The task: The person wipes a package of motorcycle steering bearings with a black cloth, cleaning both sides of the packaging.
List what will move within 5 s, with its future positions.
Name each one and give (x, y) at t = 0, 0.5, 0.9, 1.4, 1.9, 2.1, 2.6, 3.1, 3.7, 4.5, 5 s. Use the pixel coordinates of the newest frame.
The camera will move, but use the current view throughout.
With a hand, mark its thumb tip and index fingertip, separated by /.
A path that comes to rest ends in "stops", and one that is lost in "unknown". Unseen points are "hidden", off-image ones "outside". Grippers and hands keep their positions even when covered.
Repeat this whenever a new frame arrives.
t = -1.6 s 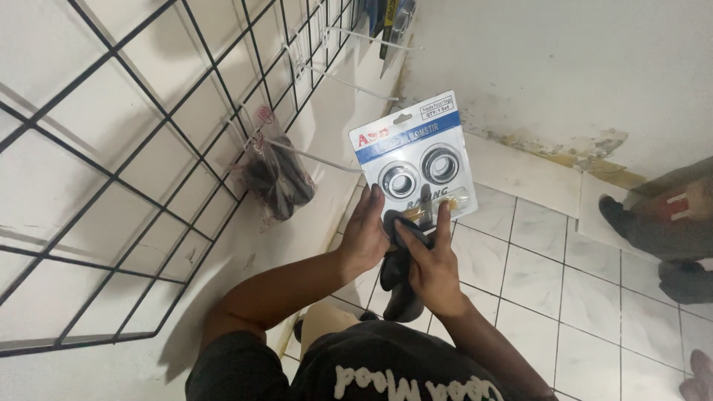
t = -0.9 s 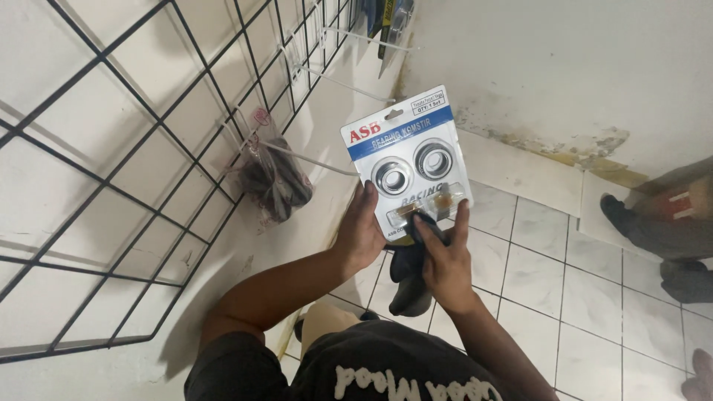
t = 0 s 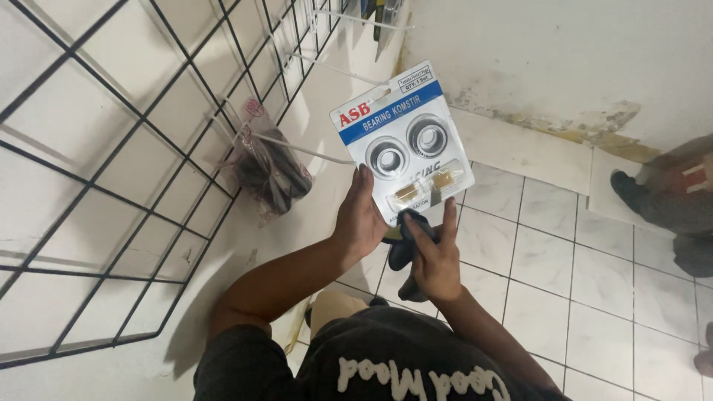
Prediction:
ASB steering bearing blister package: (403, 145) (411, 157) (413, 159) (405, 154) (411, 159) (412, 159) (412, 160) (414, 161) (410, 157) (419, 159) (397, 142)
black cloth with yellow underside: (409, 252) (408, 249) (417, 246) (420, 254) (412, 253) (416, 250) (416, 254) (414, 254) (420, 259) (435, 253) (414, 261)
left hand: (361, 169)/(374, 150) (377, 173)/(374, 152) (387, 186)/(384, 161) (396, 198)/(379, 162) (401, 204)/(386, 172) (402, 206)/(388, 172) (402, 206)/(389, 172) (400, 206)/(388, 173) (403, 206)/(387, 169) (403, 208)/(389, 166) (390, 192)/(371, 151)
right hand: (418, 239)/(406, 216) (405, 236)/(390, 231) (409, 240)/(401, 240) (434, 248)/(431, 239) (408, 243)/(408, 245) (407, 245)/(413, 248) (418, 250)/(423, 249) (411, 250)/(412, 255) (414, 244)/(408, 235) (431, 237)/(424, 234) (437, 242)/(425, 227)

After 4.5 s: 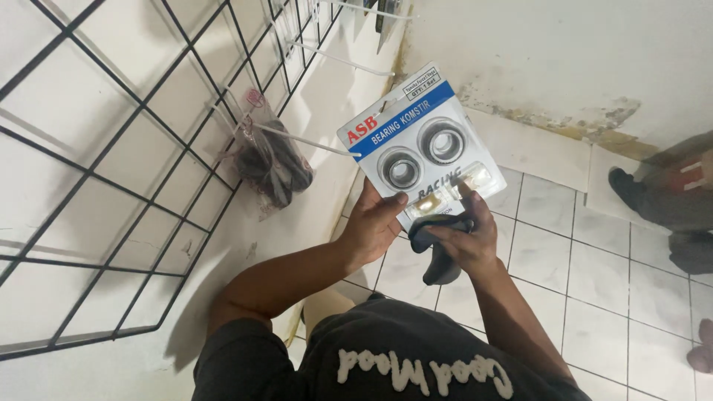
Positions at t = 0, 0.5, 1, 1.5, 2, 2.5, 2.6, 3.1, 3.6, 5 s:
ASB steering bearing blister package: (421, 151) (399, 134) (406, 137) (402, 134) (403, 134) (406, 137) (408, 137) (409, 140) (414, 143) (434, 168)
black cloth with yellow underside: (437, 245) (415, 254) (443, 223) (425, 239) (428, 229) (425, 240) (429, 233) (422, 245) (398, 255) (459, 232)
left hand: (405, 200)/(391, 158) (392, 184)/(374, 143) (395, 185)/(383, 144) (390, 175)/(381, 142) (377, 165)/(377, 140) (373, 164)/(378, 143) (374, 166)/(380, 145) (376, 168)/(382, 148) (380, 171)/(382, 150) (391, 185)/(401, 163)
right hand: (433, 229)/(425, 227) (438, 235)/(426, 220) (453, 206)/(451, 179) (431, 213)/(434, 182) (433, 212)/(436, 181) (448, 213)/(446, 183) (437, 218)/(436, 188) (451, 215)/(446, 189) (406, 234)/(393, 213) (483, 203)/(482, 171)

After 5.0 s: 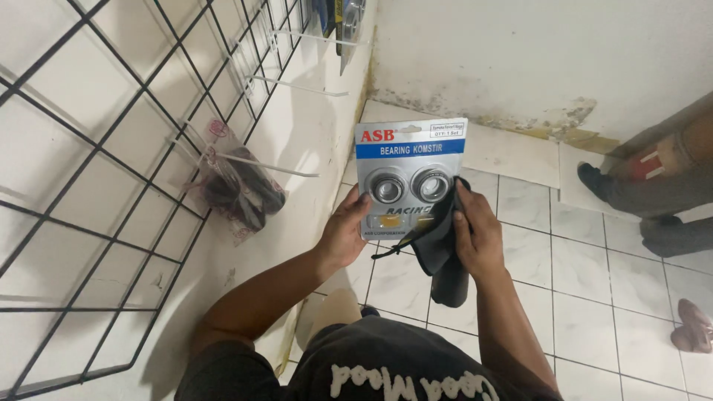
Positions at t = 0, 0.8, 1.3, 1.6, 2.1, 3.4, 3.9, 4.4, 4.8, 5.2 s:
ASB steering bearing blister package: (409, 180) (413, 185) (413, 187) (415, 190) (416, 189) (416, 191) (418, 196) (418, 194) (417, 193) (408, 188)
black cloth with yellow underside: (437, 243) (426, 246) (428, 228) (430, 235) (430, 232) (429, 233) (431, 233) (430, 232) (429, 236) (427, 249)
left hand: (368, 200)/(376, 178) (369, 205)/(378, 183) (372, 205)/(380, 184) (375, 208)/(384, 188) (373, 208)/(383, 190) (372, 212)/(381, 194) (373, 215)/(382, 196) (373, 214)/(382, 196) (371, 212)/(381, 195) (365, 206)/(374, 185)
right hand: (458, 213)/(454, 182) (458, 201)/(460, 176) (465, 187)/(455, 186) (471, 187)/(455, 194) (465, 185)/(455, 186) (469, 196)/(456, 198) (477, 194)/(461, 193) (477, 192)/(461, 190) (464, 195)/(456, 196) (453, 214)/(447, 215)

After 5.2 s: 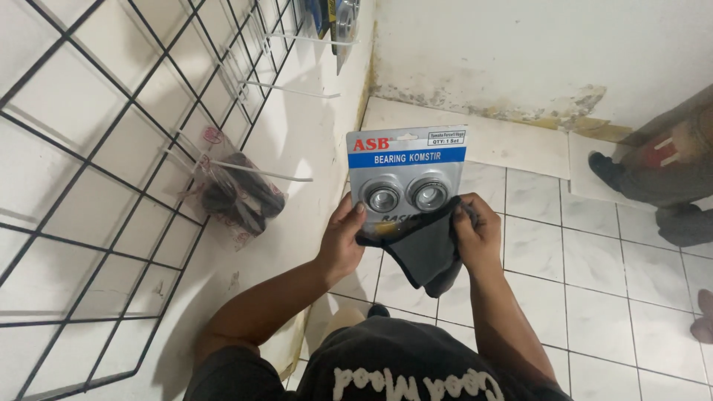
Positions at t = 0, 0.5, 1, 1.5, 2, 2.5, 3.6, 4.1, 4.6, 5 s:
black cloth with yellow underside: (428, 247) (432, 263) (430, 260) (434, 242) (439, 243) (421, 237) (420, 238) (426, 235) (427, 239) (426, 251)
right hand: (453, 211)/(446, 212) (459, 230)/(452, 229) (448, 218)/(440, 214) (452, 200)/(444, 200) (460, 183)/(454, 183) (449, 190)/(441, 192) (461, 184)/(444, 194) (473, 185)/(457, 202) (462, 195)/(453, 200) (464, 203)/(452, 198)

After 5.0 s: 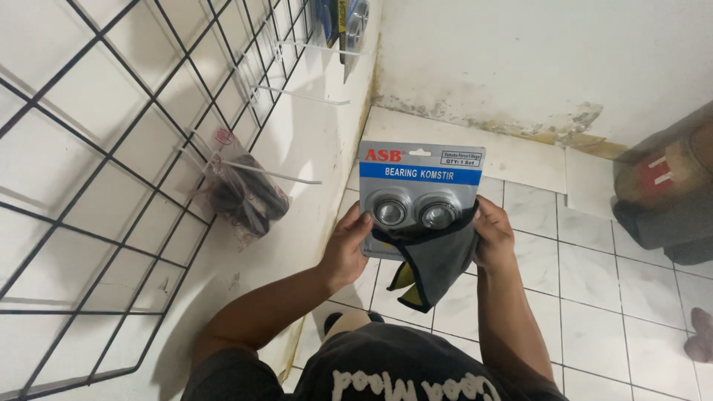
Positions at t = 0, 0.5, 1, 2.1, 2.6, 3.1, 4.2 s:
ASB steering bearing blister package: (417, 200) (414, 199) (414, 200) (432, 178) (400, 179) (393, 175) (378, 162)
black cloth with yellow underside: (432, 256) (430, 255) (427, 264) (430, 248) (401, 253) (463, 261) (391, 211)
left hand: (368, 218)/(376, 194) (367, 216)/(376, 193) (367, 218)/(374, 194) (385, 228)/(381, 197) (361, 205)/(363, 197) (374, 215)/(368, 187) (351, 199)/(349, 202)
right hand: (472, 210)/(459, 205) (465, 217)/(450, 219) (464, 216)/(449, 212) (476, 193)/(465, 198) (443, 211)/(436, 206) (485, 239)/(481, 228) (390, 204)/(394, 181)

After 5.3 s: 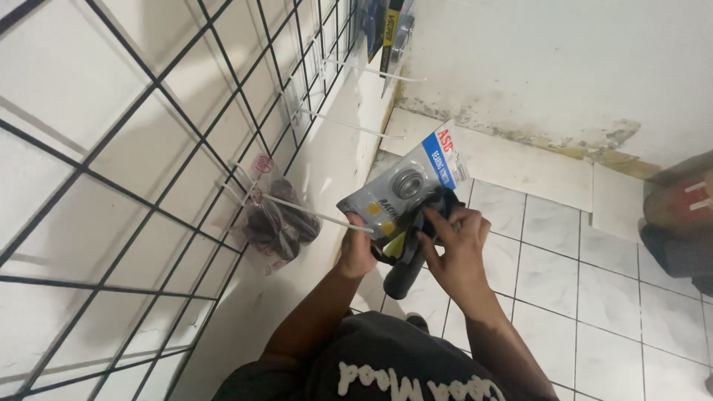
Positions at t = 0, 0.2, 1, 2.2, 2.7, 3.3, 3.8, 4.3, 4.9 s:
ASB steering bearing blister package: (410, 192) (411, 191) (414, 193) (435, 179) (440, 185) (442, 192) (442, 193) (445, 198) (441, 189)
black cloth with yellow underside: (417, 239) (415, 234) (420, 244) (424, 222) (426, 238) (430, 238) (434, 239) (439, 234) (439, 228)
left hand: (368, 221)/(382, 205) (371, 219)/(382, 203) (358, 200)/(371, 198) (383, 201)/(421, 201) (392, 210)/(419, 212) (384, 215)/(419, 205) (377, 221)/(417, 205) (391, 228)/(419, 204) (377, 220)/(412, 206)
right hand: (417, 235)/(425, 210) (418, 248)/(428, 207) (427, 254)/(431, 212) (429, 210)/(442, 183) (433, 207)/(446, 187) (433, 223)/(433, 215) (433, 229)/(451, 200) (431, 227)/(452, 192) (429, 232)/(423, 210)

